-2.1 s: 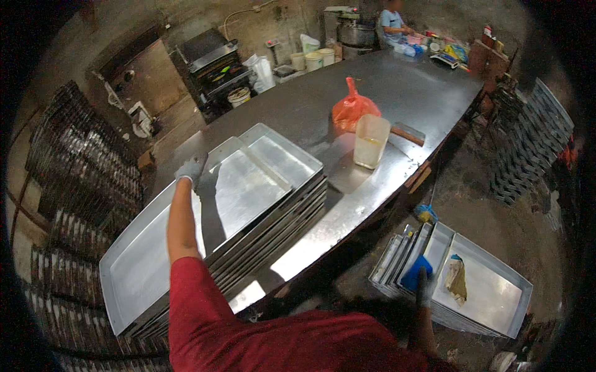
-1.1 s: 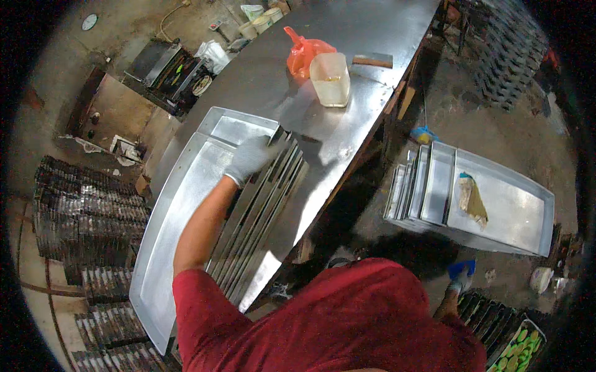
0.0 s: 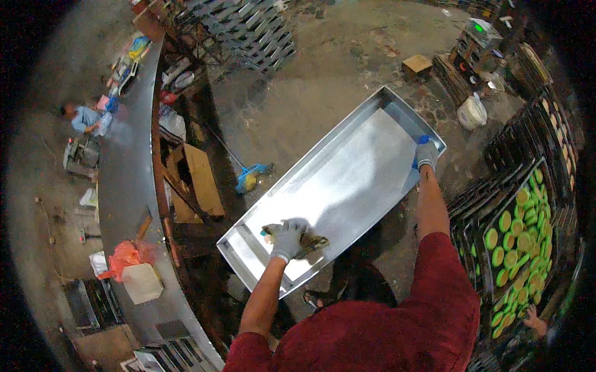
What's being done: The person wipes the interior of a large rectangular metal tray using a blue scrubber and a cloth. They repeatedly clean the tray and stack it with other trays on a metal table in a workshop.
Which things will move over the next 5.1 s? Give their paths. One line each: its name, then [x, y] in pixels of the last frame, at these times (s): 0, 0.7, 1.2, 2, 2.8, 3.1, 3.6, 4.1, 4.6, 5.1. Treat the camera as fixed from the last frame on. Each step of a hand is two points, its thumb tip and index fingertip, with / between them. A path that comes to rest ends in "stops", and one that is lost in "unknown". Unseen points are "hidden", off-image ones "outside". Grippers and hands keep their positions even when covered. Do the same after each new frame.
blue plastic scraper: [421, 149] [270, 206] [333, 205] [351, 207] [347, 209] [345, 216] [369, 225] [348, 218] [421, 153] [422, 150]
yellowish oily cloth: [296, 240] [260, 301] [175, 310] [127, 293] [115, 299] [149, 311] [177, 291] [201, 278] [277, 227] [379, 116]
large rectangular metal tray: [346, 184] [338, 194] [332, 195] [332, 195] [332, 195] [332, 195] [332, 195] [332, 195] [349, 182] [359, 169]
left hand: [301, 241]/[303, 226] [239, 315]/[243, 302] [183, 315]/[174, 315] [126, 288]/[123, 284] [116, 300]/[112, 297] [148, 308]/[147, 306] [172, 286]/[165, 287] [204, 272]/[195, 264] [283, 216]/[266, 214] [398, 113]/[385, 101]
right hand: [421, 142]/[423, 144] [272, 208]/[279, 205] [327, 200]/[333, 204] [348, 201]/[353, 205] [344, 205]/[347, 205] [344, 212]/[348, 217] [366, 226]/[372, 222] [346, 219]/[351, 218] [420, 151]/[426, 155] [423, 152]/[425, 155]

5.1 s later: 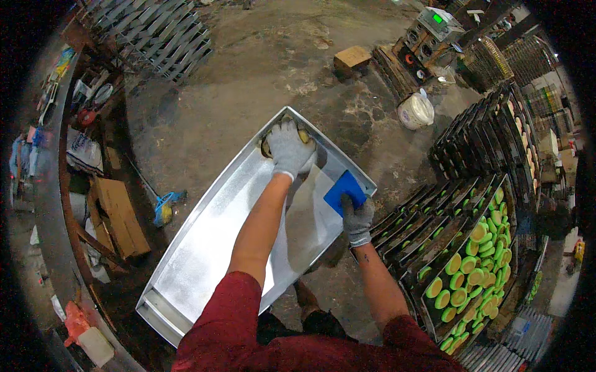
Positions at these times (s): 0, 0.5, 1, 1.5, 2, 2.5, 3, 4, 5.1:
blue plastic scraper: [344, 193] [362, 180] [363, 178] [371, 178] [369, 178] [379, 171] [344, 184] [205, 316] [312, 310]
yellowish oily cloth: [287, 144] [279, 256] [325, 193] [173, 280] [298, 139] [321, 234] [207, 333] [190, 326] [190, 326]
large rectangular metal tray: [256, 228] [261, 227] [260, 226] [259, 230] [254, 227] [252, 236] [243, 253] [242, 259] [205, 312]
left hand: [311, 142]/[294, 125] [286, 280]/[297, 265] [341, 201]/[347, 193] [169, 276]/[168, 286] [315, 135]/[304, 124] [325, 247]/[340, 234] [217, 331]/[215, 329] [177, 290]/[173, 284] [127, 336]/[112, 325]
right hand: [344, 196]/[347, 199] [361, 183]/[364, 185] [359, 179]/[363, 179] [367, 180]/[370, 185] [367, 184]/[370, 184] [379, 171]/[380, 171] [339, 181]/[342, 179] [207, 313]/[208, 310] [316, 299]/[298, 287]

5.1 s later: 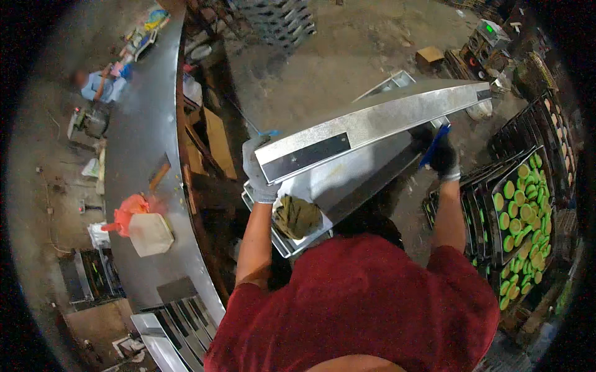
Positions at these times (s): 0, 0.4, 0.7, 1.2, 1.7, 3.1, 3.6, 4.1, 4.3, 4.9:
blue plastic scraper: [434, 146] [332, 128] [300, 138] [381, 117] [258, 252] outside outside outside [222, 344] [320, 192]
large rectangular metal tray: [372, 126] [449, 71] [453, 69] [354, 80] outside outside outside outside [176, 355] outside
left hand: [274, 152]/[260, 139] [301, 98]/[290, 65] [323, 85]/[312, 53] [252, 117]/[220, 94] outside outside outside outside outside [151, 350]/[146, 342]
right hand: [438, 129]/[426, 127] [320, 116]/[315, 112] [295, 115]/[288, 111] [389, 108]/[375, 104] [247, 244]/[249, 245] outside outside outside [214, 345]/[214, 344] [333, 188]/[325, 180]

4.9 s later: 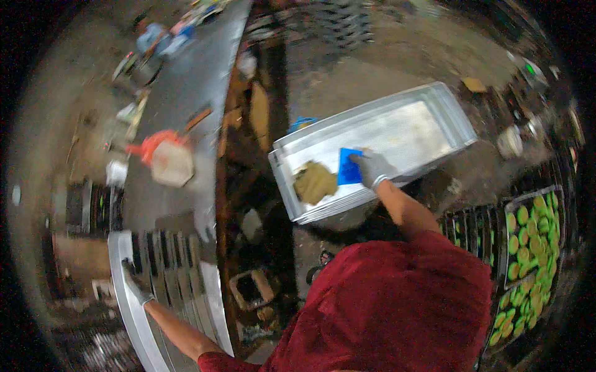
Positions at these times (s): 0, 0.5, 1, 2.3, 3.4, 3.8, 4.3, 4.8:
blue plastic scraper: [350, 166] [458, 145] [433, 114] [329, 154] [300, 173] [318, 206] [400, 172] [352, 176]
yellowish oily cloth: [315, 182] [323, 183] [327, 186] [252, 202] [275, 269] [278, 267] [260, 313] [304, 144]
large rectangular metal tray: [130, 302] [143, 223] [143, 223] [143, 223] [143, 223] [143, 223] [143, 223] hidden
large rectangular metal tray: [368, 149] [381, 147] [376, 146] [370, 156] [370, 156] [370, 156] [370, 156] [377, 154]
left hand: [128, 264]/[127, 257] [323, 192]/[307, 176] [333, 203]/[320, 180] [239, 199]/[246, 195] [264, 267]/[272, 264] [269, 263]/[280, 260] [252, 300]/[263, 296] [295, 154]/[294, 150]
right hand: [363, 166]/[357, 157] [455, 144]/[457, 145] [431, 106]/[434, 108] [329, 149]/[329, 153] [301, 171]/[305, 172] [307, 208]/[309, 208] [389, 166]/[391, 169] [354, 184]/[359, 178]

